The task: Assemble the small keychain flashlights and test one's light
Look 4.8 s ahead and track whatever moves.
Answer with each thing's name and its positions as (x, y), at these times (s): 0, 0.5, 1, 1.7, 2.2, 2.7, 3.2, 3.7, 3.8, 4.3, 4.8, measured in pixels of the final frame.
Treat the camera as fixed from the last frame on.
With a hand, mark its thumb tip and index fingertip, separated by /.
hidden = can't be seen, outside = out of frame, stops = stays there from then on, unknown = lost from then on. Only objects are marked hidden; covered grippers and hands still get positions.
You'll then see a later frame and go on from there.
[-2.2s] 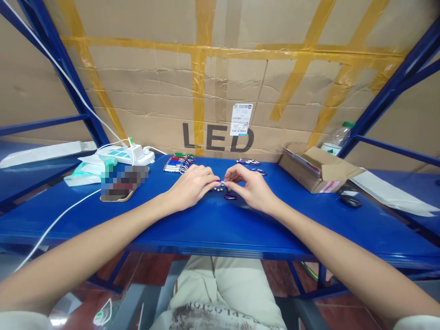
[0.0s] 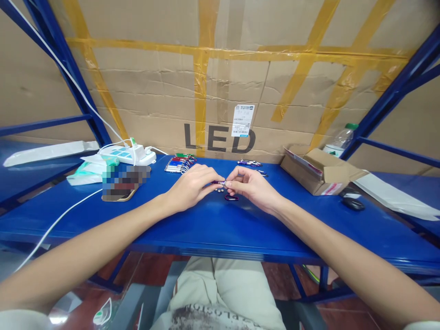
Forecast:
purple flashlight body: (218, 182) (217, 181) (220, 182) (215, 179) (212, 176) (213, 178) (213, 181) stops
purple flashlight cap with carabiner: (232, 198) (232, 198) (232, 198) (232, 198) (231, 198) (230, 190) (230, 188) stops
left hand: (222, 187)/(224, 184) (222, 185)/(222, 182) (223, 188)/(224, 183) (220, 182)/(219, 179) (217, 178)/(218, 177) (219, 182)/(219, 180) (222, 185)/(220, 182) stops
right hand: (223, 184)/(229, 183) (223, 179)/(226, 184) (224, 180)/(228, 189) (226, 181)/(227, 185) (233, 200)/(235, 203) (232, 194)/(235, 196) (232, 194)/(232, 193) (228, 191)/(232, 193) (227, 193)/(232, 194) (228, 198)/(231, 198) (227, 192)/(229, 192)

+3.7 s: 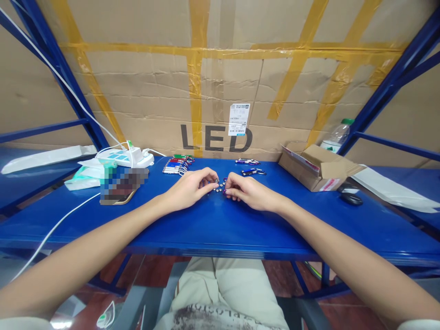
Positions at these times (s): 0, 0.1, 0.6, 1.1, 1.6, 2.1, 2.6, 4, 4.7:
left hand: (218, 185)/(217, 182) (218, 185)/(217, 182) (218, 185)/(217, 182) (219, 185)/(217, 182) (220, 185)/(219, 183) (221, 187)/(218, 184) (221, 189)/(216, 187) (221, 198)/(214, 190) (223, 197)/(215, 190)
right hand: (225, 191)/(229, 192) (225, 192)/(230, 194) (226, 197)/(229, 197) (225, 192)/(227, 191) (228, 187)/(224, 189) (226, 190)/(220, 185) (225, 190)/(222, 188) stops

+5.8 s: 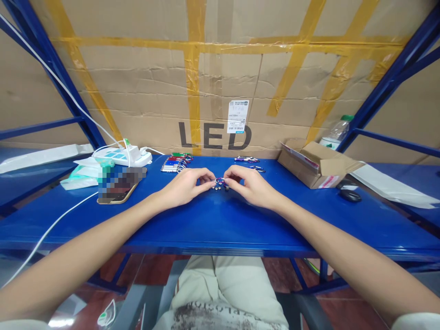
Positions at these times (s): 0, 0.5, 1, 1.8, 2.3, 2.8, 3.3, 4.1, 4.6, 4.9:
purple flashlight body: (210, 182) (210, 199) (210, 205) stops
purple flashlight cap with carabiner: (222, 182) (223, 200) (225, 206) (229, 209) stops
left hand: (217, 184)/(216, 182) (217, 202)/(214, 200) (216, 202)/(214, 203) (216, 208)/(213, 208) (211, 186)/(210, 185) (203, 185)/(201, 184) (206, 176)/(204, 174) (214, 189)/(214, 185) stops
right hand: (225, 180)/(226, 184) (226, 203)/(231, 204) (226, 210)/(233, 208) (222, 191)/(234, 198) (225, 188)/(218, 183) (221, 199)/(209, 190) (223, 193)/(212, 193) (225, 197)/(216, 195) (226, 197)/(217, 193) (229, 197)/(219, 195)

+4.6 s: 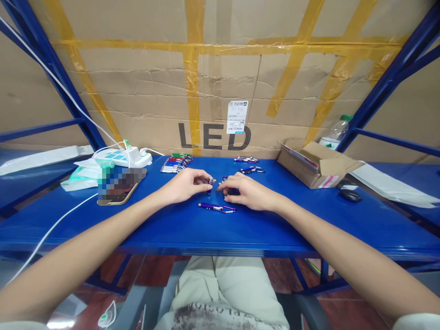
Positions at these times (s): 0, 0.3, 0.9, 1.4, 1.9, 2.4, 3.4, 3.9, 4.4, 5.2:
right hand: (225, 197)/(217, 194) (229, 198)/(219, 195) (226, 203)/(225, 196) (228, 200)/(228, 201) (226, 194)/(225, 196) (238, 196)/(233, 194) (232, 199)/(233, 196) (230, 199)/(232, 195) (225, 190)/(219, 191) (227, 197)/(226, 194)

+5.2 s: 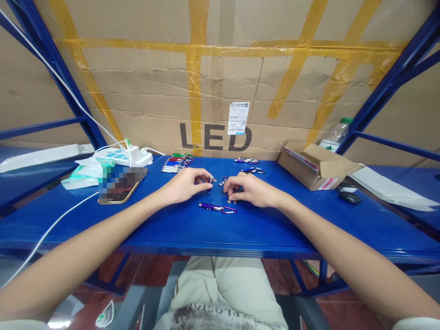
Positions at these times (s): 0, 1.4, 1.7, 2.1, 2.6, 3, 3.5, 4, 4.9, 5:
purple flashlight body: (207, 180) (213, 186) (213, 188) (213, 188) (211, 187) (213, 185) (211, 183) stops
left hand: (213, 185)/(213, 182) (217, 190)/(219, 187) (219, 194)/(222, 192) (219, 193)/(223, 190) (217, 190)/(223, 188) (215, 188)/(222, 184) (210, 188)/(219, 191) (212, 184)/(216, 180) (215, 187)/(215, 183) (215, 187)/(215, 183)
right hand: (227, 197)/(226, 194) (226, 186)/(222, 178) (223, 189)/(220, 180) (223, 190)/(220, 181) (234, 201)/(233, 197) (236, 204)/(233, 200) (237, 203)/(233, 199) (227, 202)/(222, 198) (229, 204)/(223, 196) (230, 204)/(223, 195)

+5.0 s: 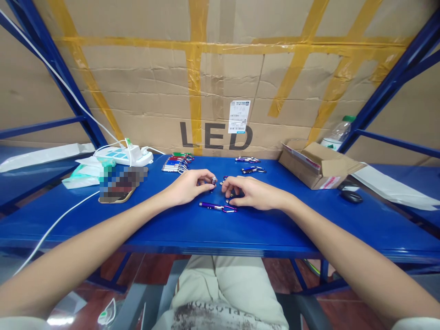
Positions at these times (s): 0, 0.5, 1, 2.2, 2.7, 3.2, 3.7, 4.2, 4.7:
purple flashlight body: (209, 182) (209, 182) (209, 182) (211, 182) (214, 186) stops
silver button battery: hidden hidden hidden (226, 194) (223, 184) stops
left hand: (215, 186)/(216, 182) (216, 187)/(216, 182) (216, 187)/(216, 183) (218, 187)/(216, 182) (223, 194)/(220, 190) (225, 198)/(223, 193) (225, 198)/(223, 193) (222, 192)/(224, 188) (223, 191)/(223, 187)
right hand: (230, 203)/(223, 195) (231, 204)/(225, 198) (229, 196)/(225, 197) (235, 201)/(228, 199) (229, 186)/(226, 176) (227, 188)/(222, 175) (226, 187)/(221, 173) (234, 179)/(228, 173) (239, 201)/(233, 195)

